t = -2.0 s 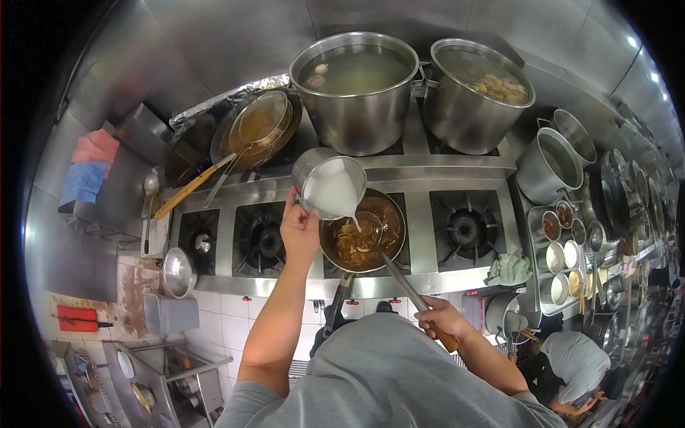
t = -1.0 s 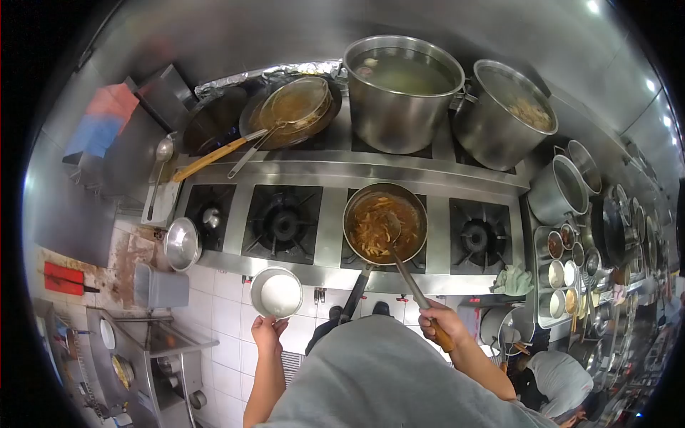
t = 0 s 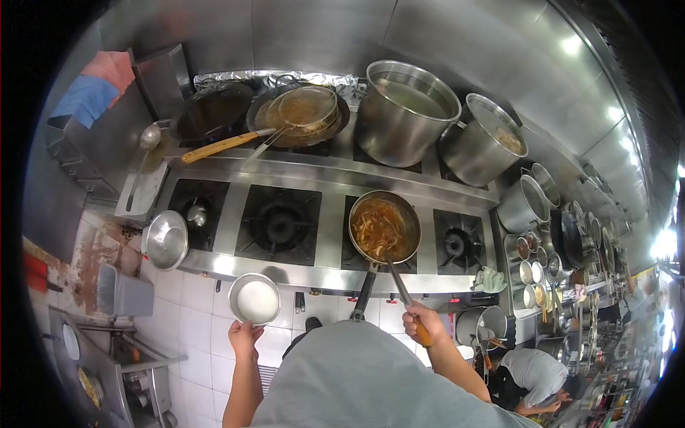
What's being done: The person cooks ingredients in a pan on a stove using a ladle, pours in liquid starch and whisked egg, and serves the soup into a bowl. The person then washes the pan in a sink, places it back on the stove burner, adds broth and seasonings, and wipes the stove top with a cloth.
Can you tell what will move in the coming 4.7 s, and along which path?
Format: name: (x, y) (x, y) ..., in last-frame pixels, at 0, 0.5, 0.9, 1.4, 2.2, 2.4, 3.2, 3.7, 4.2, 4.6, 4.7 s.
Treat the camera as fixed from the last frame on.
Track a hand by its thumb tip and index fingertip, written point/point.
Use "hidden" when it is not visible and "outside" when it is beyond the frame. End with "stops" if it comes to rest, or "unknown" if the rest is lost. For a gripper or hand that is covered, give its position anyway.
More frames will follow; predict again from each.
metal cup of white starch: (255, 299) (253, 293) (248, 291) (252, 289) (256, 282) (253, 287) (254, 285) stops
long steel ladle with wooden grip: (398, 280) (413, 259) (413, 249) (398, 263) (410, 270) (393, 275) (417, 264) (398, 272) (420, 265) (396, 273) (403, 267)
left hand: (249, 318)/(249, 320) (247, 313)/(246, 316) (241, 310)/(241, 314) (244, 309)/(242, 312) (247, 301)/(246, 306) (245, 307)/(243, 308) (246, 304)/(244, 307) stops
right hand: (407, 307)/(402, 302) (413, 290)/(412, 280) (413, 291)/(423, 271) (416, 305)/(418, 279) (412, 310)/(419, 291) (397, 298)/(391, 290) (418, 304)/(427, 285) (401, 295)/(397, 289) (420, 299)/(431, 278) (405, 299)/(397, 293) (404, 295)/(399, 287)

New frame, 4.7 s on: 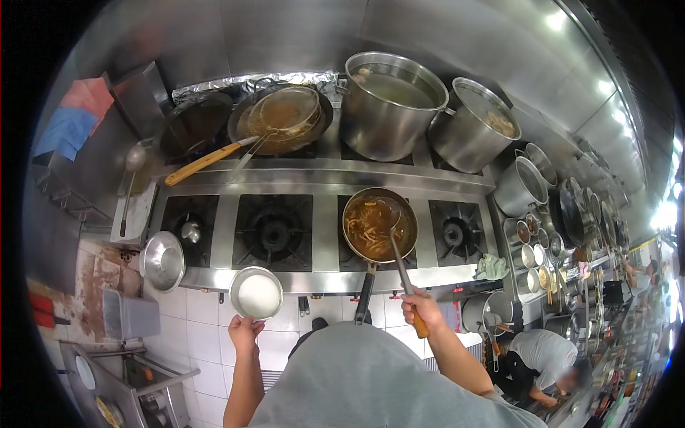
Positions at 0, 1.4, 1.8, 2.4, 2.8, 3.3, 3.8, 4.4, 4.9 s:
long steel ladle with wooden grip: (401, 266) (423, 253) (428, 252) (401, 281) (417, 262) (421, 257) (399, 269) (424, 268) (404, 272)
right hand: (404, 295)/(400, 287) (426, 289)/(423, 276) (430, 292)/(432, 273) (414, 308)/(405, 300) (417, 300)/(416, 284) (424, 296)/(433, 274) (417, 307)/(418, 282) (440, 306)/(443, 282) (409, 293)/(405, 289)

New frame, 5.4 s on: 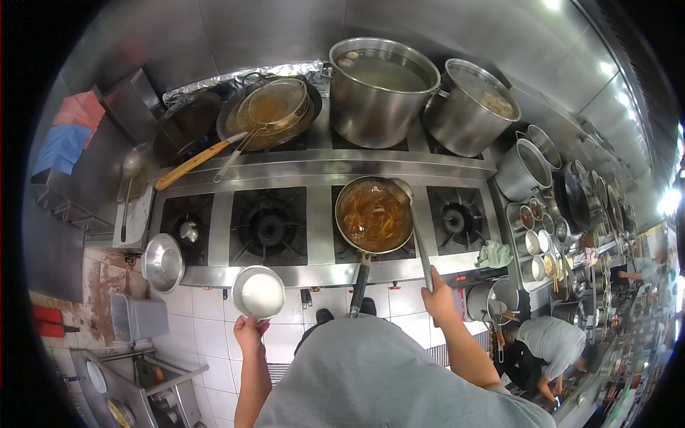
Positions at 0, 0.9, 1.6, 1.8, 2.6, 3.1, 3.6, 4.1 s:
metal cup of white starch: (259, 292) (276, 277) (333, 235) (345, 220) (365, 182) (369, 176) (373, 172) (371, 170)
long steel ladle with wooden grip: (422, 248) (420, 241) (431, 244) (434, 249) (430, 244) (429, 249) (427, 247) (437, 250)
left hand: (253, 312)/(251, 317) (269, 299)/(269, 303) (326, 259)/(325, 267) (333, 242)/(331, 248) (351, 202)/(345, 212) (354, 197)/(347, 206) (358, 193)/(351, 202) (358, 192)/(352, 201)
right hand: (424, 282)/(433, 260) (425, 275)/(423, 265) (452, 273)/(443, 264) (457, 267)/(446, 264) (445, 273)/(444, 253) (444, 279)/(434, 267) (441, 278)/(437, 266) (454, 273)/(444, 267)

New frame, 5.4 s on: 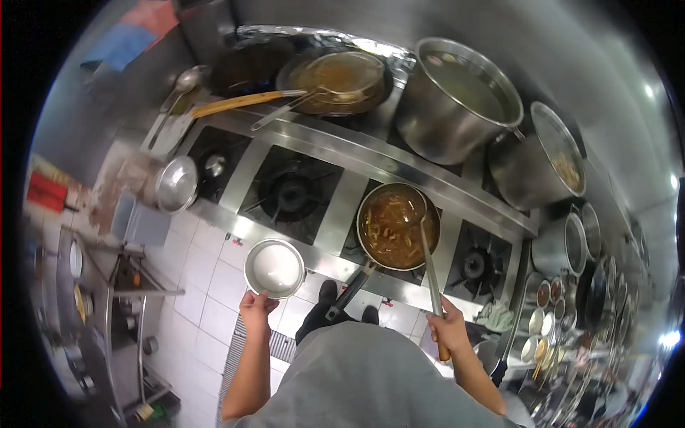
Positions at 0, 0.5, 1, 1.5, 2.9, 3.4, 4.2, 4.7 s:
metal cup of white starch: (275, 267) (284, 400) outside outside hidden hidden hidden hidden
long steel ladle with wooden grip: (431, 274) (417, 275) hidden hidden (415, 277) stops
light green cloth: (496, 316) hidden hidden hidden (498, 323) (445, 298) (462, 225) (465, 213)
left hand: (263, 288)/(260, 296) (295, 417)/(296, 416) outside outside outside (240, 388)/(240, 387) (300, 389)/(296, 387) (308, 395)/(304, 393)
right hand: (429, 316)/(433, 294) (419, 317)/(423, 289) (364, 330)/(369, 305) outside/(285, 425) (476, 325)/(493, 313) (428, 323)/(430, 305) (448, 237)/(448, 222) (448, 224)/(448, 211)

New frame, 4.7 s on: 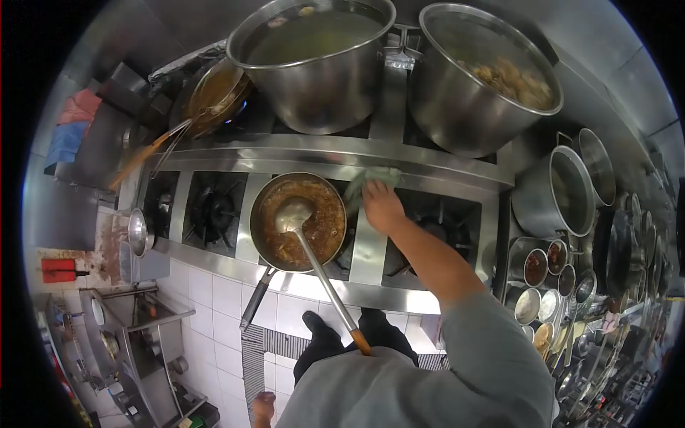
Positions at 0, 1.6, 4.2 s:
long steel ladle with wooden grip: (323, 276) (323, 266) (333, 289)
light green cloth: (370, 186) (477, 284) (477, 284)
left hand: (275, 395)/(273, 393) (238, 318)/(243, 316) outside
right hand: (370, 201)/(367, 185) (338, 323)/(357, 305) (334, 336)/(338, 328)

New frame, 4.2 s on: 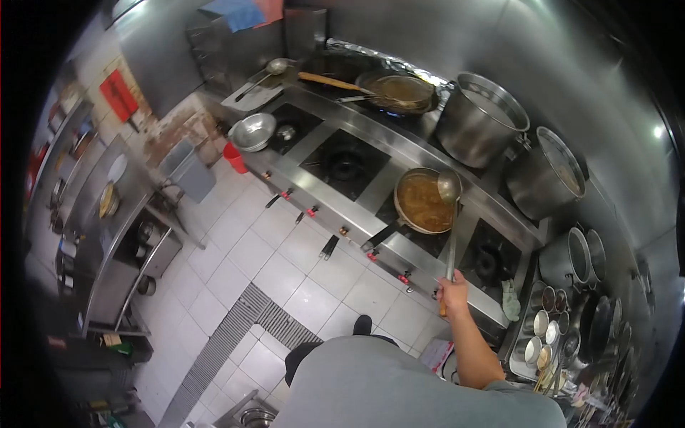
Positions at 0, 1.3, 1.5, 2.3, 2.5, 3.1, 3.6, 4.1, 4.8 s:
long steel ladle with wooden grip: (453, 242) (465, 237) (466, 238) (469, 241) (467, 240) (461, 238) (462, 244) (466, 250) (461, 242)
small steel bowl of whisked egg: hidden (456, 151) (470, 148) (472, 147) (461, 139) (429, 135) (442, 161) (466, 142) (435, 145)
left hand: (211, 422)/(215, 420) (437, 147)/(434, 149) (452, 144)/(448, 146) (455, 144)/(451, 146) (444, 137)/(440, 139) (410, 133)/(407, 135) (422, 157)/(418, 159) (447, 141)/(443, 143) (416, 143)/(413, 144)

